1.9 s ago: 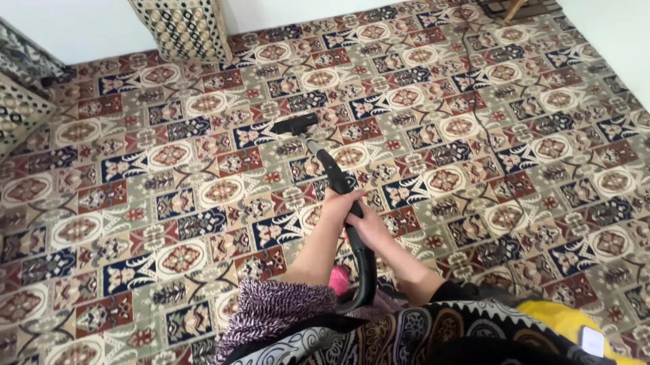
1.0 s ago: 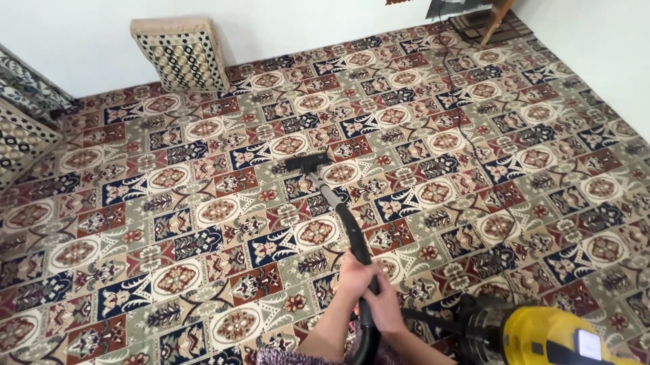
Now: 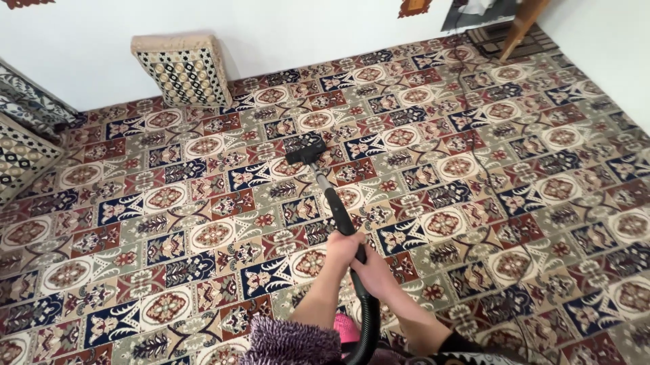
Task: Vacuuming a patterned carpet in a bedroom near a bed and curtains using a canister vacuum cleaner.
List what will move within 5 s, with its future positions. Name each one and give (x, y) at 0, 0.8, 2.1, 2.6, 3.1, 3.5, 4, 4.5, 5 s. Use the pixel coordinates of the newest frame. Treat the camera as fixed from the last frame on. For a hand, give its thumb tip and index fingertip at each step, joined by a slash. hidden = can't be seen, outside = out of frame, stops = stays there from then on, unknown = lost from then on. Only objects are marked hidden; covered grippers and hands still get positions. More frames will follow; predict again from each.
vacuum cleaner wand with black handle, hose and floor head: (336, 206) (398, 327) (405, 208) (453, 326) (422, 249) (396, 167) (435, 194) (489, 301) (459, 238)
left hand: (365, 237)/(359, 241) outside (435, 250)/(428, 251) outside (449, 301)/(439, 299) (421, 199)/(405, 203) (462, 239)/(453, 236) (524, 359)/(512, 353) (481, 289)/(475, 289)
right hand: (345, 260)/(349, 259) outside (420, 264)/(416, 266) outside (430, 322)/(432, 313) (397, 214)/(402, 216) (446, 256)/(448, 261) outside (465, 303)/(461, 299)

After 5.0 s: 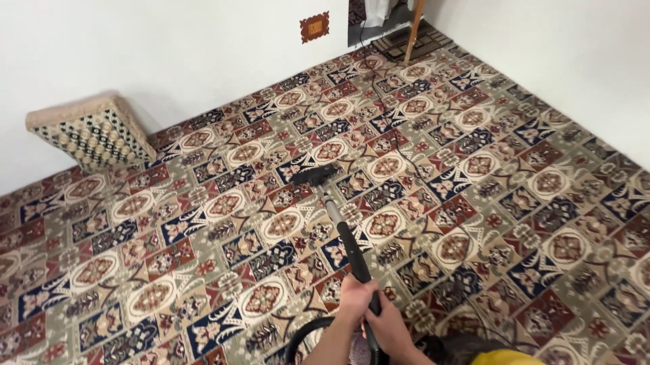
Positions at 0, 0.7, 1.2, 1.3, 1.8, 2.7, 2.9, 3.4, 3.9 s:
vacuum cleaner wand with black handle, hose and floor head: (347, 238) (328, 147) (375, 227) (380, 249) (386, 248) (352, 128) (359, 145) (392, 240) (397, 231)
left hand: (375, 282)/(369, 284) (357, 176)/(350, 181) (403, 269)/(393, 275) (412, 291)/(401, 297) (411, 302)/(402, 299) (370, 156)/(366, 159) (381, 177)/(373, 181) (413, 295)/(405, 297) (414, 287)/(409, 286)
right hand: (360, 301)/(360, 298) (334, 191)/(340, 194) (387, 288)/(391, 290) (396, 314)/(400, 314) (389, 317)/(393, 311) (356, 165)/(358, 170) (363, 190)/(366, 195) (391, 306)/(394, 306) (391, 302)/(404, 296)

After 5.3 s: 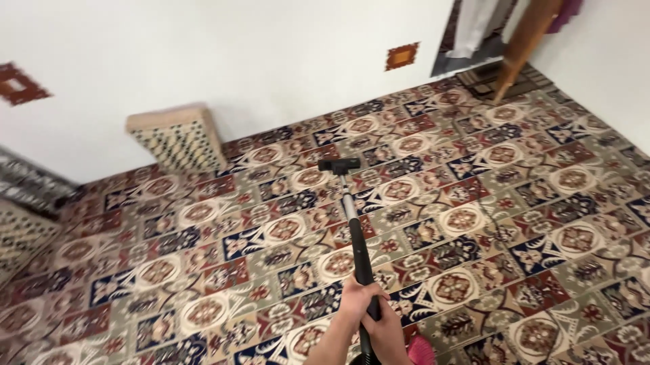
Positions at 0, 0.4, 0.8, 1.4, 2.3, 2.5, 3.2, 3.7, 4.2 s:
vacuum cleaner wand with black handle, hose and floor head: (357, 237) (272, 273) (264, 224) (248, 144) (277, 228) (285, 242) (310, 188) (294, 130) (316, 182)
left hand: (383, 288)/(372, 274) (296, 324)/(288, 314) (278, 260)/(273, 258) (260, 169)/(257, 168) (301, 269)/(295, 265) (311, 287)/(306, 282) (332, 217)/(327, 215) (314, 153)/(310, 152) (338, 211)/(334, 211)
right hand: (359, 308)/(363, 303) (287, 346)/(296, 332) (270, 281)/(278, 277) (244, 181)/(250, 184) (276, 290)/(284, 287) (287, 308)/(297, 308) (323, 237)/(333, 233) (298, 166)/(303, 163) (325, 230)/(330, 230)

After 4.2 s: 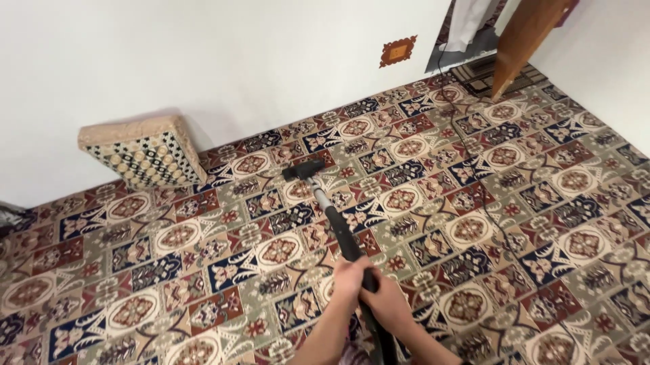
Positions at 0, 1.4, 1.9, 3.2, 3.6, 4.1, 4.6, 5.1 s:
vacuum cleaner wand with black handle, hose and floor head: (338, 224) (334, 142) (367, 182) (362, 159) (366, 134) (442, 215) (474, 246) (416, 150)
left hand: (370, 262)/(364, 261) (358, 171)/(354, 170) (401, 218)/(392, 216) (391, 193)/(384, 193) (396, 156)/(390, 159) (479, 254)/(476, 258) (509, 302)/(494, 296) (444, 185)/(436, 187)
right hand: (355, 287)/(359, 284) (342, 190)/(344, 190) (383, 238)/(387, 238) (374, 210)/(376, 206) (374, 178)/(379, 172) (461, 277)/(459, 270) (485, 323)/(483, 316) (426, 200)/(429, 197)

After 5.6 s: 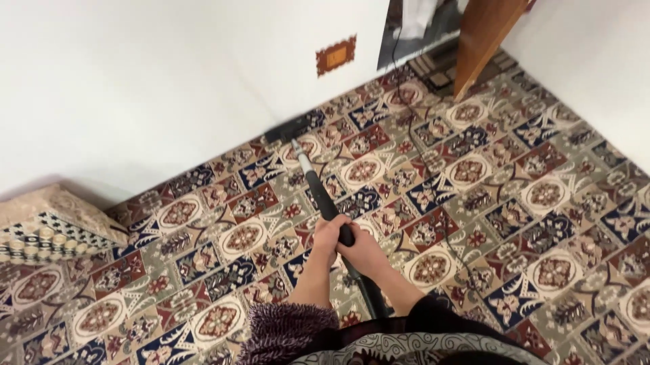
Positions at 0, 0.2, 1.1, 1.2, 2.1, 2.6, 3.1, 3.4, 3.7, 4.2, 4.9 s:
vacuum cleaner wand with black handle, hose and floor head: (318, 190) (334, 214) (403, 315) (397, 285) (393, 166) (478, 273) (436, 212) (419, 145) (438, 142) (475, 248) outside
left hand: (355, 221)/(351, 222) (372, 250)/(368, 253) outside (440, 344)/(430, 338) (427, 202)/(418, 202) (532, 328)/(519, 324) (471, 262)/(471, 265) (448, 180)/(443, 180) (471, 176)/(468, 178) (507, 297)/(503, 300) outside
right hand: (327, 251)/(338, 235) (352, 279)/(359, 268) outside outside/(423, 349) (415, 223)/(414, 216) (500, 351)/(501, 347) (446, 282)/(452, 267) (433, 201)/(440, 195) (453, 198)/(455, 196) (492, 320)/(492, 320) outside

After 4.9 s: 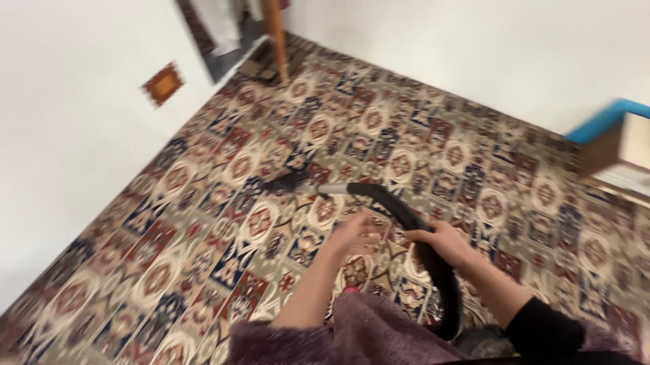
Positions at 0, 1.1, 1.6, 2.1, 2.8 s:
vacuum cleaner wand with black handle, hose and floor head: (382, 196) (569, 216) (645, 320) outside outside
left hand: (373, 210)/(375, 220) (475, 178)/(470, 180) (565, 240)/(559, 241) outside outside
right hand: (400, 239)/(406, 244) (536, 250)/(530, 262) (551, 315)/(543, 323) outside outside

